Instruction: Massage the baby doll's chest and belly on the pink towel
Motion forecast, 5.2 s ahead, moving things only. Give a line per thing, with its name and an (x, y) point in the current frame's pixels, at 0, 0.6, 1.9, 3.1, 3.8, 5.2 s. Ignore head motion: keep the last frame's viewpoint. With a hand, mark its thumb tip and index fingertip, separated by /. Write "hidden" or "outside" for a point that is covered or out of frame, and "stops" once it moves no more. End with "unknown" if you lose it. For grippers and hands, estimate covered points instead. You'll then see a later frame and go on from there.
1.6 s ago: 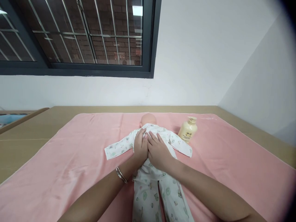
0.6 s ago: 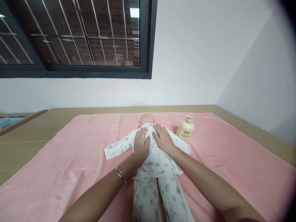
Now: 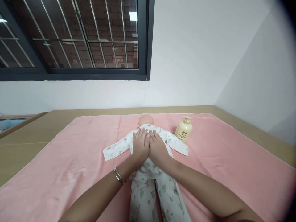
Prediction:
left hand: (148, 136)/(149, 130) (142, 128)/(143, 125) (145, 135)/(145, 129) (145, 135)/(144, 129) (146, 139)/(146, 132) (144, 134)/(144, 128)
right hand: (148, 146)/(146, 134) (146, 144)/(144, 135) (149, 141)/(149, 132) (149, 138)/(151, 130) (150, 138)/(150, 130) (151, 134)/(151, 127)

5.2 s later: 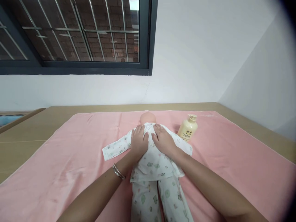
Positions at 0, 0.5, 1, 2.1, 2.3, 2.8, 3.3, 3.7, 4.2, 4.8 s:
right hand: (153, 133)/(153, 125) (153, 133)/(153, 126) (153, 135)/(154, 127) (151, 143)/(149, 134) (152, 133)/(151, 126) (153, 138)/(150, 131) (153, 134)/(152, 126) (153, 134)/(152, 126) (155, 135)/(152, 129) (153, 137)/(150, 125)

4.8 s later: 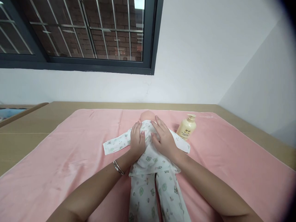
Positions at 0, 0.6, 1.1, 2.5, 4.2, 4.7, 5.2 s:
left hand: (142, 132)/(142, 123) (142, 132)/(142, 124) (144, 131)/(143, 124) (178, 105)/(183, 109) (171, 145)/(174, 136) unknown
right hand: (153, 133)/(150, 122) (148, 138)/(145, 129) (149, 137)/(146, 128) (193, 117)/(188, 117) (170, 149)/(166, 127) (150, 206)/(157, 156) (173, 162)/(173, 130)

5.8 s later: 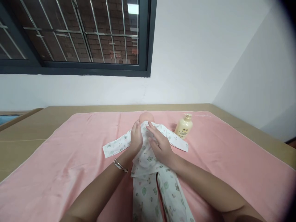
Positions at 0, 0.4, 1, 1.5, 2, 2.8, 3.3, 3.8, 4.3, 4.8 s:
left hand: (138, 122)/(141, 119) (140, 127)/(144, 125) (140, 127)/(144, 126) (146, 131)/(147, 126) (144, 127)/(147, 124) (144, 128)/(142, 124) (146, 133)/(145, 126) (145, 132)/(145, 125) (145, 132)/(143, 126) (144, 128)/(142, 123)
right hand: (151, 140)/(145, 127) (152, 131)/(153, 124) (149, 136)/(149, 128) (152, 129)/(151, 123) (147, 141)/(145, 131) (148, 141)/(147, 131) (151, 135)/(151, 127) unknown

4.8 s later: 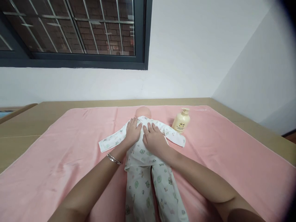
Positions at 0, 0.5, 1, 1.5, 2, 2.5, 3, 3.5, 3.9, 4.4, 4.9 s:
left hand: (140, 123)/(138, 118) (144, 132)/(144, 124) (141, 126)/(141, 120) (141, 128)/(140, 120) (141, 128)/(139, 120) (145, 134)/(146, 128) (142, 125)/(140, 119) (143, 127)/(141, 121) (142, 127)/(139, 121) (141, 128)/(141, 122) (140, 127)/(140, 121)
right hand: (145, 135)/(144, 125) (147, 126)/(146, 119) (146, 127)/(147, 120) (147, 127)/(147, 120) (147, 130)/(149, 122) (147, 124)/(150, 117) (146, 132)/(146, 126) (147, 127)/(149, 120) (147, 127)/(150, 120) (154, 122)/(154, 114) (147, 127)/(144, 118)

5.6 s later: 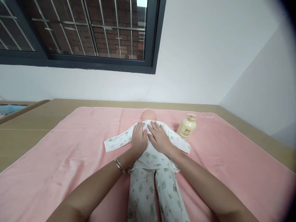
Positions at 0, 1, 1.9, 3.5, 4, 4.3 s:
left hand: (145, 129)/(145, 124) (174, 109)/(180, 113) (166, 128)/(173, 126) unknown
right hand: (149, 134)/(147, 125) (198, 119)/(195, 111) (184, 112)/(186, 114) (150, 162)/(153, 127) (133, 210)/(143, 150) (150, 177)/(145, 141)

